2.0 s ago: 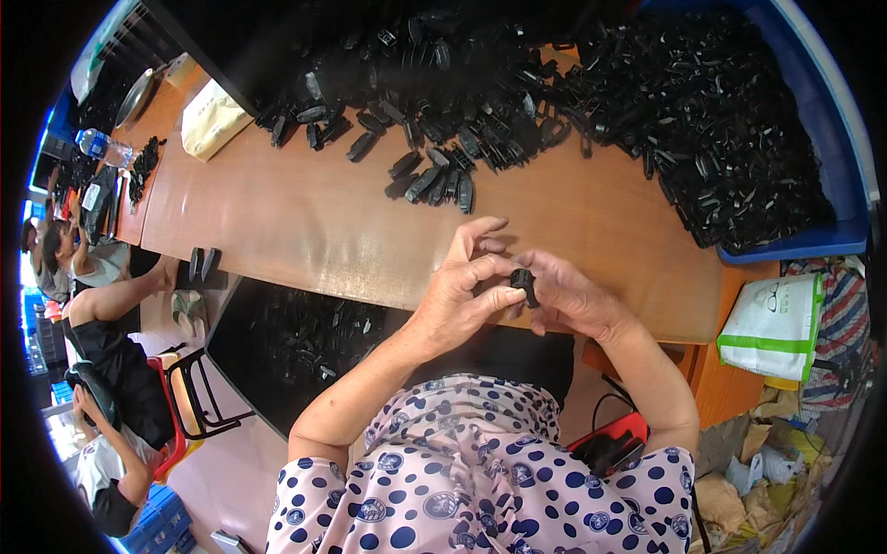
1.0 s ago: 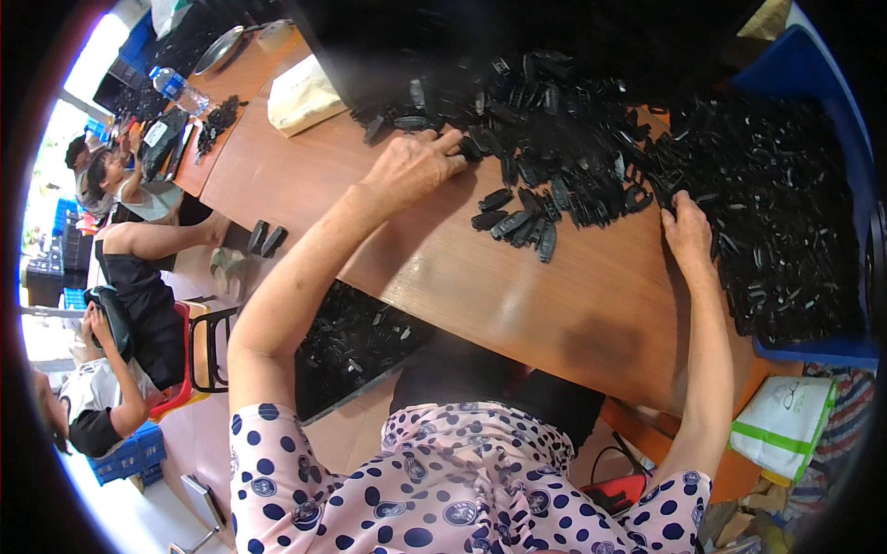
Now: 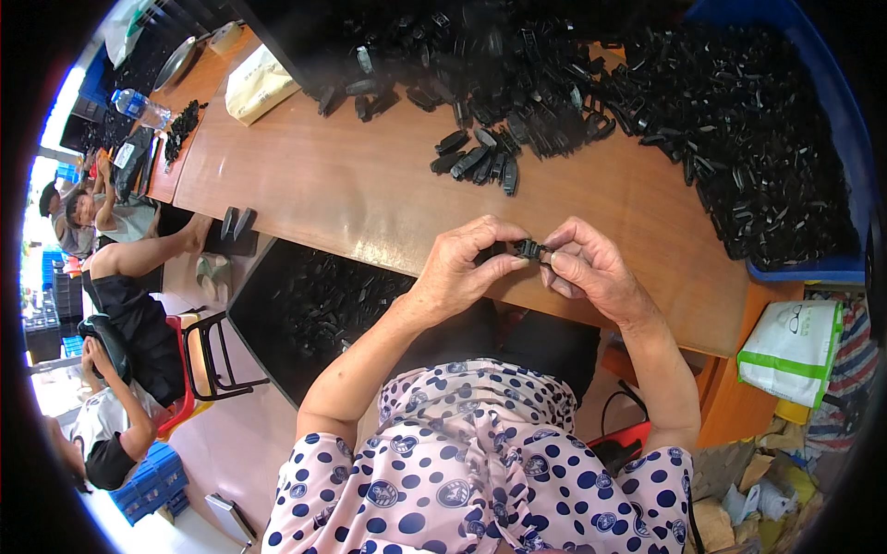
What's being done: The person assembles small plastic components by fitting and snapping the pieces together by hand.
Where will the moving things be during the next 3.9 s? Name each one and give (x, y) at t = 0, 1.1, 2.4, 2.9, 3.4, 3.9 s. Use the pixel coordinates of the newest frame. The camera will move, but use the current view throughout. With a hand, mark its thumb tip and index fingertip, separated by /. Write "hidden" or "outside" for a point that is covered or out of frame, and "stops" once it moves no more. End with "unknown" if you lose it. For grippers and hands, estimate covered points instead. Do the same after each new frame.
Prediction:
black oval plastic shell: (510, 249) (544, 282) hidden hidden hidden hidden
black plastic loop piece: (543, 253) (558, 291) hidden hidden hidden hidden
black oval plastic shell: hidden hidden hidden hidden (461, 162) (527, 241)
black plastic loop piece: hidden hidden hidden hidden (607, 131) (564, 242)
left hand: (517, 263)/(521, 238) (538, 295)/(533, 280) (386, 272)/(381, 248) (428, 165)/(430, 148) (453, 162)/(455, 138) (525, 259)/(525, 231)
right hand: (554, 258)/(546, 254) (548, 273)/(550, 279) (595, 236)/(589, 227) (631, 164)/(634, 150) (625, 134)/(624, 132) (582, 230)/(570, 223)

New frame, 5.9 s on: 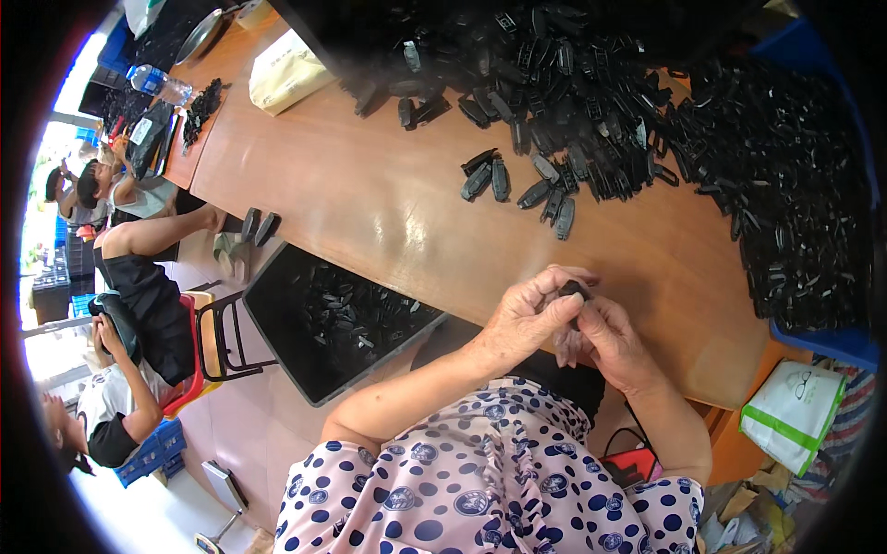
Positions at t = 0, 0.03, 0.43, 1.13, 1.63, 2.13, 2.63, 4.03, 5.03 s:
black oval plastic shell: (478, 161) (478, 161) (478, 161) (524, 260) (550, 301) (548, 317) (573, 323) hidden (498, 384)
black plastic loop piece: (665, 175) (665, 175) (666, 169) (635, 281) (574, 317) (566, 328) (596, 346) hidden hidden
left hand: (581, 302)/(594, 285) (580, 299)/(592, 283) (464, 177)/(451, 167) (531, 277)/(529, 236) (542, 308)/(554, 283) (533, 321)/(547, 303) (565, 341)/(569, 317) (547, 331)/(583, 325) (471, 403)/(473, 386)
right hand: (592, 308)/(563, 315) (591, 307)/(563, 313) (675, 174)/(685, 160) (623, 269)/(632, 257) (582, 302)/(589, 288) (565, 319)/(573, 313) (587, 328)/(585, 333) (554, 347)/(539, 317) (496, 385)/(507, 375)

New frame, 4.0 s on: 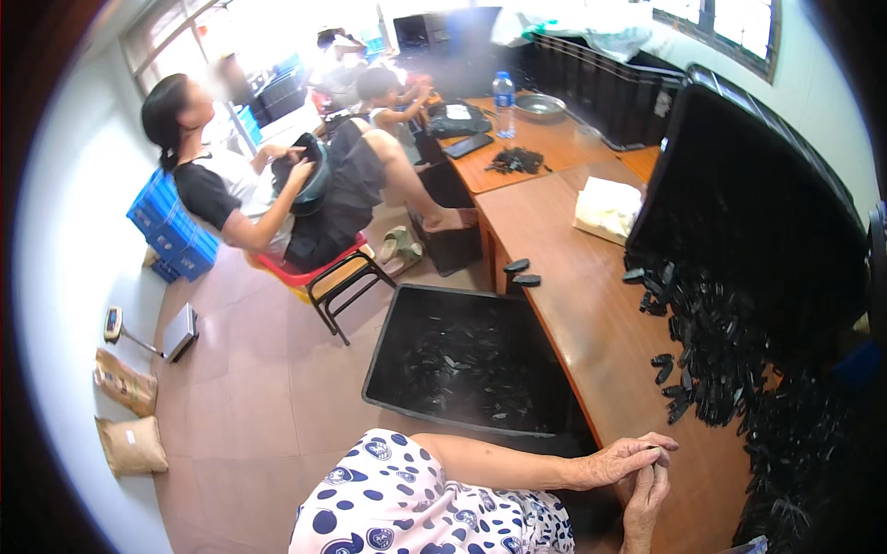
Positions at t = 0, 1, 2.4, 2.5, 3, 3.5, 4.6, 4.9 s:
black oval plastic shell: hidden (633, 452) (539, 486) (540, 485) hidden hidden hidden hidden
left hand: (656, 451)/(666, 465) (610, 455)/(610, 451) (539, 496)/(547, 486) (538, 495)/(547, 487) (519, 420)/(519, 402) (540, 281)/(543, 258) (521, 377)/(524, 375) (556, 375)/(561, 370)
right hand: (650, 464)/(643, 451) (628, 454)/(634, 454) (524, 498)/(531, 494) (526, 498)/(532, 495) (542, 489)/(556, 470) (546, 489)/(546, 480) (777, 469)/(776, 458) (801, 488)/(803, 470)

